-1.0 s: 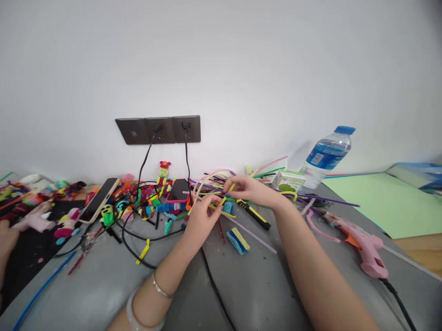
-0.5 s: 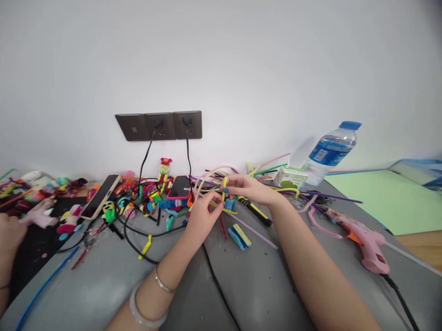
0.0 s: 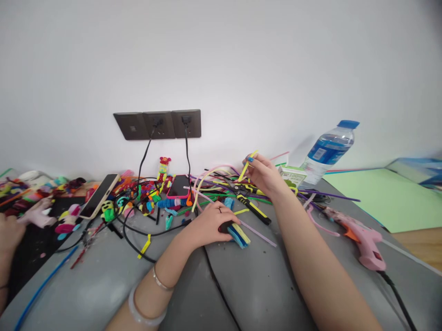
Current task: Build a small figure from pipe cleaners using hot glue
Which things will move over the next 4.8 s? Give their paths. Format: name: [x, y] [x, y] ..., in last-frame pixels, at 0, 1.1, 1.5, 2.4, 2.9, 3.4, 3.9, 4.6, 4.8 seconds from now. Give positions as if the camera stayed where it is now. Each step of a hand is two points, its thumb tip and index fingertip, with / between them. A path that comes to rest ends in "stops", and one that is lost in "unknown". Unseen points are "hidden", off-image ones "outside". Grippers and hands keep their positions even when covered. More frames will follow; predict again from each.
short yellow pipe cleaner: [247, 167] [230, 182] [231, 183] [225, 184] [224, 184] [223, 183] [220, 183] [238, 183] [236, 179]
blue, black and yellow pipe cleaner piece: [239, 234] [220, 192] [221, 193] [217, 190] [217, 189] [215, 190] [212, 188] [234, 208] [240, 226]
left hand: [236, 241]/[242, 227] [220, 198]/[221, 186] [221, 199]/[221, 186] [214, 194]/[214, 184] [215, 195]/[215, 186] [216, 197]/[214, 189] [214, 197]/[211, 190] [225, 208]/[230, 203] [233, 225]/[242, 222]
right hand: [247, 160]/[249, 162] [229, 182]/[236, 184] [228, 184]/[238, 185] [227, 185]/[226, 185] [230, 184]/[227, 185] [226, 183]/[227, 185] [222, 183]/[222, 184] [243, 181]/[244, 183] [240, 184]/[240, 183]

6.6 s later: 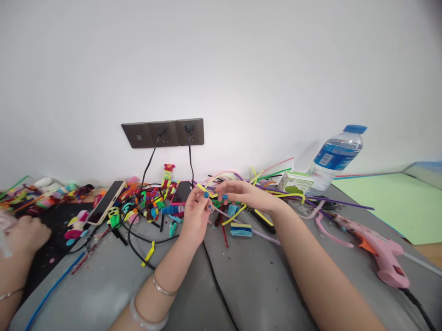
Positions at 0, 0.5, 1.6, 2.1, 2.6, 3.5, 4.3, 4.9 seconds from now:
short yellow pipe cleaner: [210, 193] [219, 197] [228, 201] [222, 196] [224, 196] [217, 197] stops
left hand: [209, 193]/[204, 193] [214, 197]/[209, 195] [226, 203]/[223, 203] [218, 202]/[219, 199] [217, 202]/[221, 202] [216, 199]/[214, 196] [213, 195]/[211, 190] unknown
right hand: [222, 197]/[215, 194] [227, 194]/[226, 197] [230, 196]/[230, 194] [227, 193]/[229, 192] [228, 192]/[228, 191] [222, 198]/[223, 197] [232, 207]/[230, 207] [249, 219]/[245, 217]

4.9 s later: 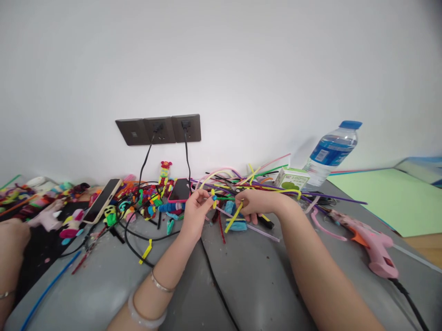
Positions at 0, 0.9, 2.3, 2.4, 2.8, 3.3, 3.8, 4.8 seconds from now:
short yellow pipe cleaner: [214, 195] [218, 197] [223, 201] [224, 202] [224, 203] [225, 207] [225, 206] [222, 202]
short yellow pipe cleaner: [234, 217] [229, 209] [230, 186] [232, 186] [232, 187] [227, 188] [228, 186] [230, 184]
right hand: [245, 215]/[242, 213] [244, 211]/[235, 213] [225, 196]/[225, 197] [225, 196]/[227, 197] [225, 196]/[227, 196] [225, 203]/[222, 200] [226, 196]/[224, 197] [226, 191]/[226, 191]

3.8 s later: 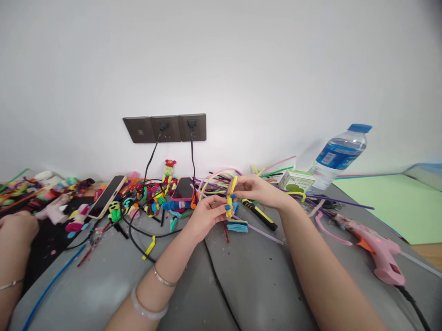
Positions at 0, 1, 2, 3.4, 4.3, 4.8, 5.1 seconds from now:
short yellow pipe cleaner: [229, 206] [226, 201] [238, 216] stops
short yellow pipe cleaner: [233, 186] [236, 184] [222, 202] [226, 191] [227, 196] [228, 199] [234, 204]
left hand: [232, 206]/[227, 203] [228, 200]/[224, 197] [224, 197]/[221, 199] [220, 195]/[218, 194] [227, 203]/[225, 197] [224, 201]/[223, 196] [229, 202]/[228, 206]
right hand: [231, 195]/[228, 196] [231, 190]/[231, 190] [227, 193]/[230, 194] [225, 199]/[222, 200] [225, 193]/[233, 193] [231, 201]/[238, 198] [237, 203]/[244, 200]

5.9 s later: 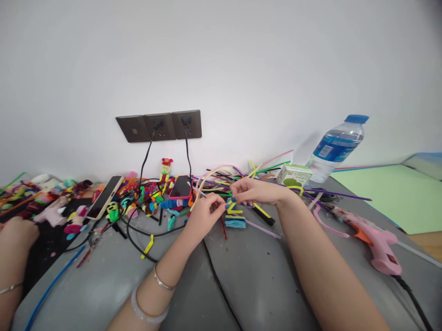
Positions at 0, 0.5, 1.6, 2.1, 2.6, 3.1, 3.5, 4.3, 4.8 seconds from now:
short yellow pipe cleaner: [231, 204] [228, 200] [222, 191] [223, 192] [223, 191] [223, 193] stops
left hand: [225, 205]/[225, 209] [226, 206]/[228, 201] [215, 195]/[215, 194] [220, 196]/[217, 197] [220, 196]/[217, 197] [222, 198]/[217, 198] [224, 200]/[219, 201] [218, 200]/[219, 203] [218, 201]/[219, 204]
right hand: [234, 203]/[240, 202] [230, 198]/[238, 197] [228, 192]/[225, 187] [228, 191]/[226, 189] [226, 187]/[226, 188] [227, 189]/[228, 190] stops

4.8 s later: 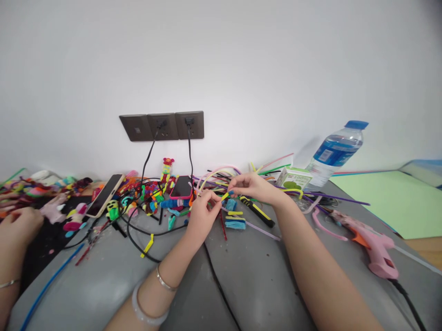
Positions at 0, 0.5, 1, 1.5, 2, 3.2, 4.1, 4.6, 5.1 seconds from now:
short yellow pipe cleaner: [225, 197] [222, 202] [228, 198] [232, 203] [229, 205] stops
blue, black and yellow pipe cleaner piece: [235, 222] [235, 222] [235, 222] [235, 222] [235, 222] [235, 217] [222, 194] stops
pink hot glue gun: [372, 239] [372, 239] [372, 239] [372, 239] [372, 239] [372, 239] [417, 253] outside [262, 189]
left hand: [219, 202]/[220, 205] [226, 206]/[224, 202] [222, 204]/[225, 205] [221, 207]/[225, 207] [220, 209]/[222, 205] [225, 223]/[232, 212] [217, 200]/[215, 190] [215, 200]/[215, 189] [219, 199]/[216, 189]
right hand: [227, 192]/[228, 194] [226, 196]/[228, 198] [230, 195]/[231, 196] [239, 201]/[239, 201] [239, 195]/[239, 197] [294, 189]/[298, 196] [401, 257]/[414, 280] [415, 174]/[353, 179] [265, 195]/[252, 208]

